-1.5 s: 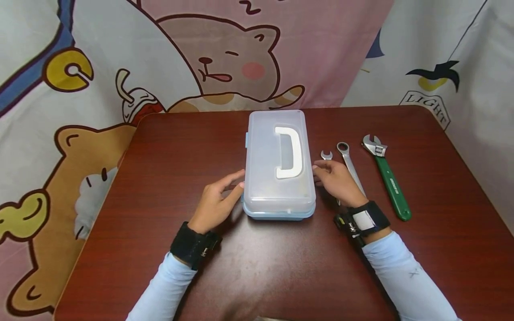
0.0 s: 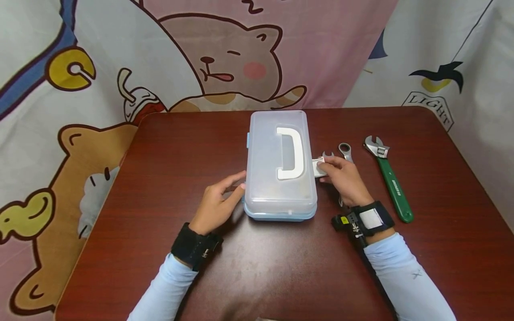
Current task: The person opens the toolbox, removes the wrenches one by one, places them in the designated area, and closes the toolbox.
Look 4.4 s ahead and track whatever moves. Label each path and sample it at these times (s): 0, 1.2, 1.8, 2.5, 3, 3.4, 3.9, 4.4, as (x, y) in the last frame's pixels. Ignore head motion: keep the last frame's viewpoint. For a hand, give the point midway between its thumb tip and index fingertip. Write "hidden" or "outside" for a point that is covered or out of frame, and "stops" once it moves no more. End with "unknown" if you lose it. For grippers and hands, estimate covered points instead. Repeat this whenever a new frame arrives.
white plastic toolbox latch: (319, 167) (317, 164) (314, 159) stops
right hand: (320, 160) (317, 156) (316, 150) (315, 151) (312, 156) (314, 158) (313, 161) (312, 166)

